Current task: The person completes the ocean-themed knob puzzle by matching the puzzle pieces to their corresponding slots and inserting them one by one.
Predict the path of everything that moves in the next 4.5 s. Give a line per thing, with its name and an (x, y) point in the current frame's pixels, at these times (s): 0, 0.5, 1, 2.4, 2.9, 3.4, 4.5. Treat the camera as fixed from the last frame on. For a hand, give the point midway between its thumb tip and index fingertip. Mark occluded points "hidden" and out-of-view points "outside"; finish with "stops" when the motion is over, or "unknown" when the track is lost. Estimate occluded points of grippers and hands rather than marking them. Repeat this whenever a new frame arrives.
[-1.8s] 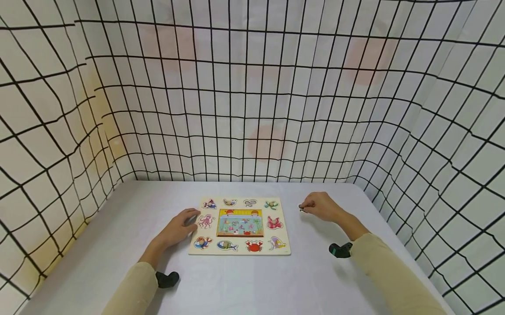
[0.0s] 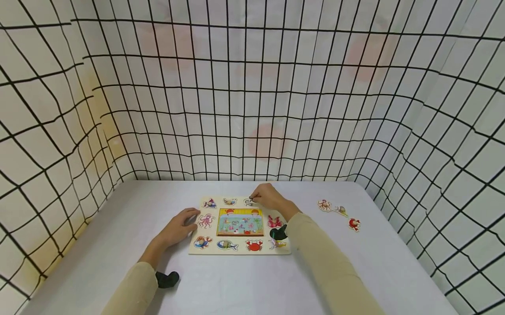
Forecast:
right hand: (255, 198) (251, 201) (250, 202) (265, 193) (284, 192) (304, 193) (325, 204)

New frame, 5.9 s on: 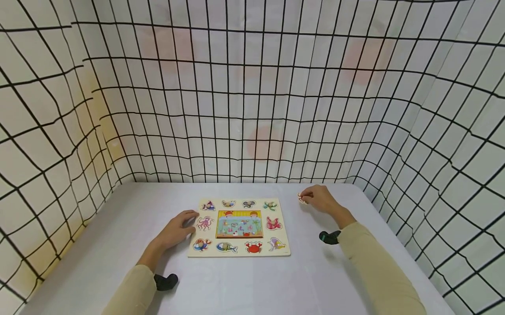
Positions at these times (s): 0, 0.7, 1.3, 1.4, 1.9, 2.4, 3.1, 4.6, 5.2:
pink octopus puzzle piece: (303, 199) (287, 202) (271, 205) (269, 205) (255, 211) (243, 215) (224, 218) (203, 224) (205, 223)
right hand: (305, 197) (289, 200) (273, 202) (271, 203) (257, 208) (245, 212) (224, 217) (205, 223) (209, 220)

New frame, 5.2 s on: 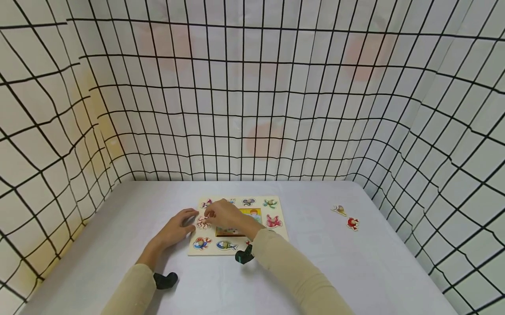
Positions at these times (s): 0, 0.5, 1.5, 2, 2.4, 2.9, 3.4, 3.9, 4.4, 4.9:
right hand: (209, 219) (224, 213) (258, 205) (275, 203) (296, 199) (307, 198) (322, 200) (335, 202) (341, 209) (339, 207)

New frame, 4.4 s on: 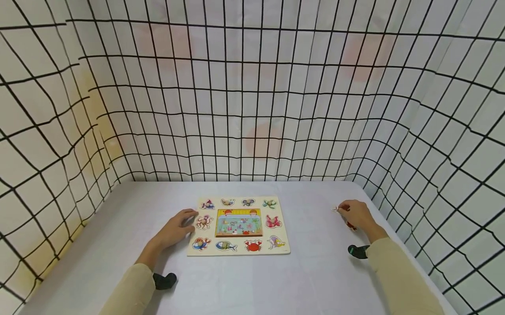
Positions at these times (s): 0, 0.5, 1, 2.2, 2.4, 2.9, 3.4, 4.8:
yellow and gray fish puzzle piece: (337, 209) (336, 210) (322, 206) (297, 212) (294, 213) (286, 220) (279, 231) (274, 241)
right hand: (341, 209) (339, 207) (326, 203) (300, 210) (297, 212) (290, 219) (282, 230) (277, 241)

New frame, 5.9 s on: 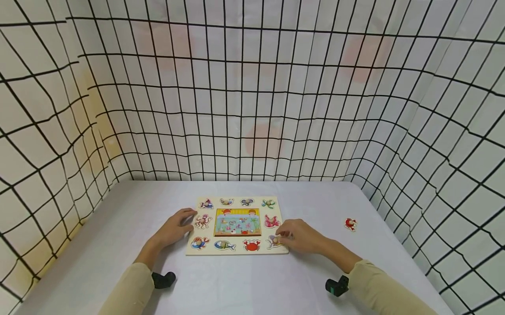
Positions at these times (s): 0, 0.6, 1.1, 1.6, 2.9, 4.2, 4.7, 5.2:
red crab puzzle piece: (350, 224) (350, 224) (350, 224) hidden (350, 224) (328, 213) (317, 211) (308, 213)
right hand: (281, 238) (292, 229) (305, 222) (325, 216) (350, 222) (333, 213) (322, 212) (313, 213)

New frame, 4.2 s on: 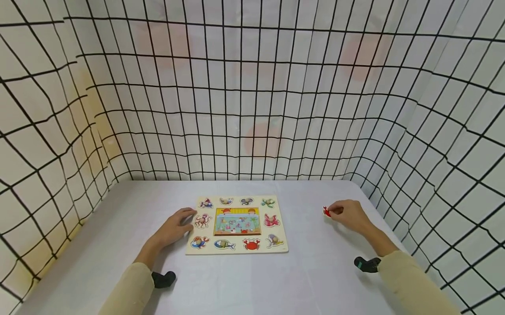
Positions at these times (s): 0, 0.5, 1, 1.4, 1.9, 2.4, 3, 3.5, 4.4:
red crab puzzle piece: (327, 212) (317, 210) (308, 212) (299, 215) (280, 223) (263, 235) (255, 238) (250, 242) (251, 244)
right hand: (333, 212) (322, 210) (312, 212) (304, 214) (283, 223) (267, 235) (260, 238) (254, 241) (253, 243)

